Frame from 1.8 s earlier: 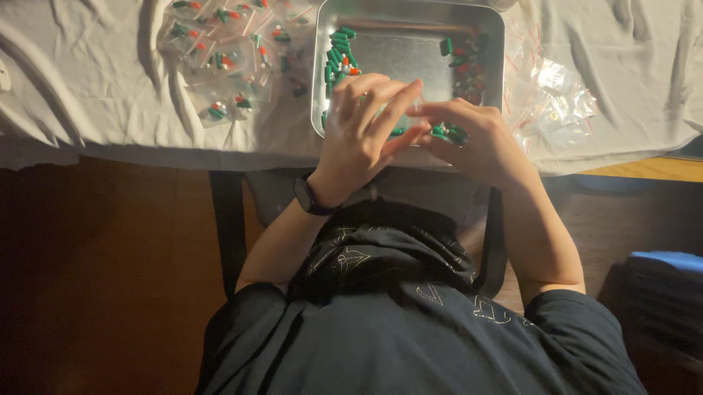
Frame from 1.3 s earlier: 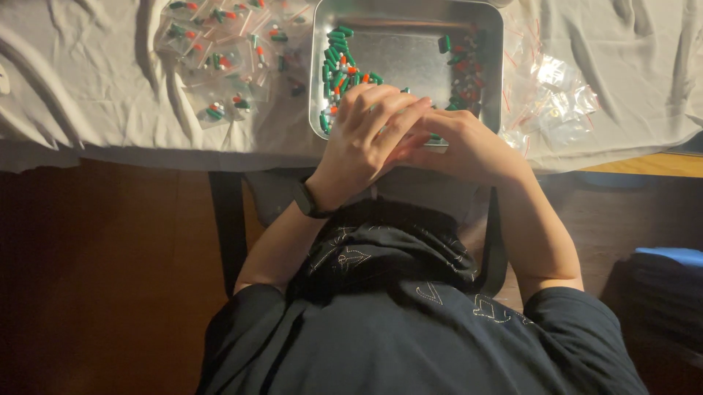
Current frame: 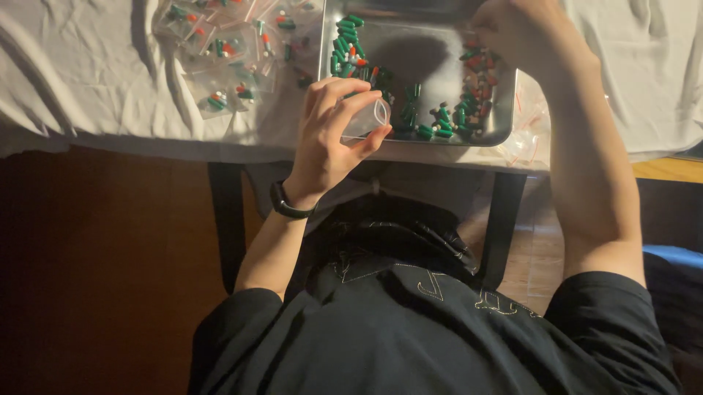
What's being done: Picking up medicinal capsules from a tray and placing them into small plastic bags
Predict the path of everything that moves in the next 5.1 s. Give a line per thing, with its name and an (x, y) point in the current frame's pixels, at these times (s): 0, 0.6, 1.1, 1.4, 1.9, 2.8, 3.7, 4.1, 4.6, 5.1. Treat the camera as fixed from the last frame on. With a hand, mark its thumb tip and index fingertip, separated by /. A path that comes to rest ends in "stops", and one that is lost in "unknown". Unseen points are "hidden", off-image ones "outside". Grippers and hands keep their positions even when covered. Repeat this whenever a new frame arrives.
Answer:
small clear zip bag: (368, 115) (379, 117) (391, 88) (391, 89) (389, 89) (382, 95) (383, 96) (384, 101) (388, 89) (378, 90)
left hand: (390, 124)/(378, 96) (401, 126)/(390, 97) (413, 97)/(391, 66) (416, 96)/(393, 68) (416, 95)/(392, 66) (405, 99)/(388, 70) (406, 101)/(389, 72) (405, 108)/(390, 77) (413, 99)/(390, 64) (403, 96)/(382, 66)
right hand: (474, 36)/(474, 34) (482, 38)/(481, 39) (437, 65)/(428, 65) (416, 79)/(414, 77) (413, 81)/(414, 67) (491, 50)/(491, 51) (499, 43)/(486, 40) (496, 47)/(484, 40) (418, 74)/(413, 64) (450, 48)/(445, 49)

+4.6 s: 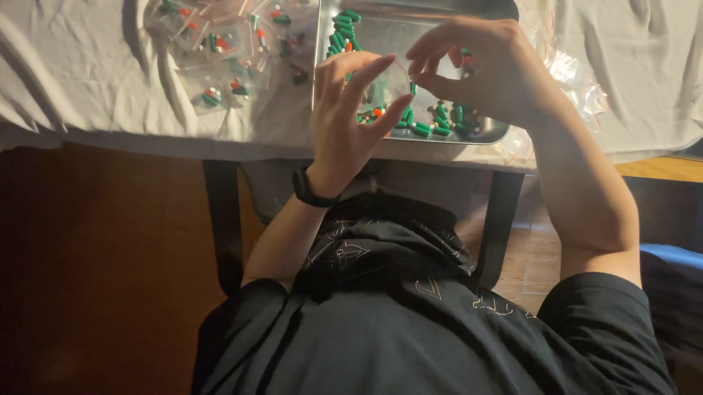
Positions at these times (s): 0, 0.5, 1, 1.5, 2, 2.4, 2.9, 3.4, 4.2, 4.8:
small clear zip bag: (387, 84) (376, 86) (379, 88) (396, 93) (391, 96) (380, 113) (382, 115) (383, 114) (380, 114) (342, 118)
orange and white capsule: hidden hidden hidden hidden hidden (378, 110) (378, 112) (379, 112) (376, 112) (343, 116)
left hand: (412, 95)/(389, 59) (401, 92)/(381, 60) (401, 92)/(383, 63) (419, 99)/(401, 65) (417, 99)/(399, 65) (404, 111)/(398, 108) (400, 112)/(397, 112) (402, 113)/(398, 112) (399, 108)/(398, 108) (364, 110)/(372, 102)
right hand: (417, 70)/(412, 59) (450, 43)/(445, 44) (454, 98)/(450, 102) (414, 85)/(424, 82) (404, 92)/(410, 86) (406, 113)/(403, 111) (405, 117)/(409, 113) (409, 113)/(413, 113) (407, 108)/(410, 103) (416, 93)/(416, 92)

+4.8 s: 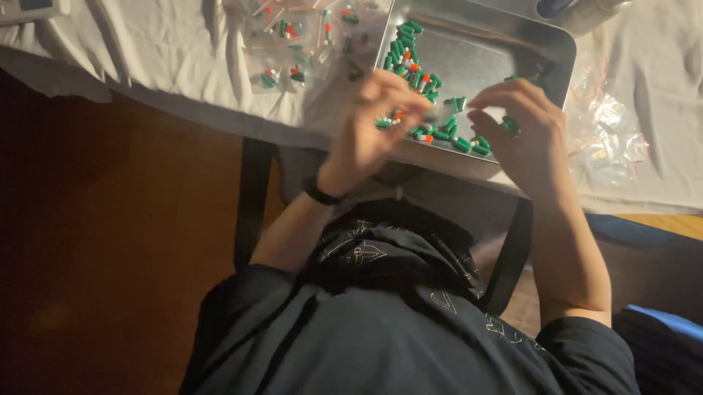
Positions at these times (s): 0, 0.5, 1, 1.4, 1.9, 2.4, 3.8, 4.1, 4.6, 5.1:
small clear zip bag: hidden hidden hidden hidden hidden (639, 108) (422, 122) (410, 142) (408, 137) (395, 129)
green capsule: hidden hidden hidden hidden hidden hidden hidden hidden (441, 78) (422, 116)
left hand: (419, 114)/(428, 109) outside (294, 1)/outside (362, 43)/(370, 39) (401, 95)/(406, 93) (435, 117)/(439, 109) (440, 142)/(438, 99) (430, 151)/(426, 118) (425, 142)/(420, 112) (414, 136)/(402, 107)
right hand: (469, 108)/(471, 107) (511, 111)/(504, 109) (662, 91)/(649, 91) (595, 78)/(603, 77) (594, 77)/(595, 77) (629, 82)/(650, 78) (475, 136)/(473, 116) (462, 78)/(455, 75) (455, 84)/(440, 77) (426, 119)/(426, 107)

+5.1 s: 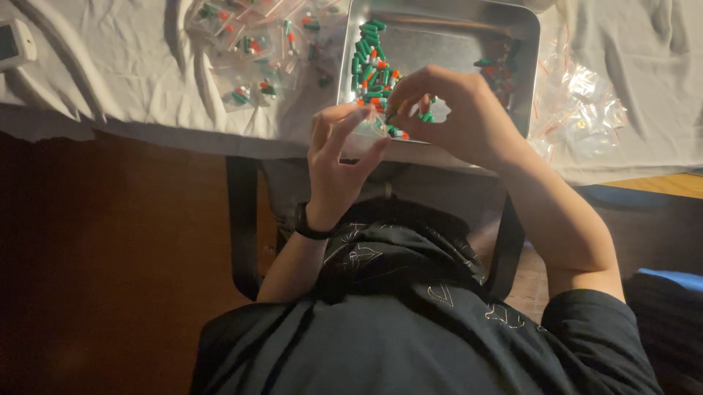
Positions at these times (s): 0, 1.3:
right hand: (395, 119)/(393, 108) (411, 59)/(406, 61)

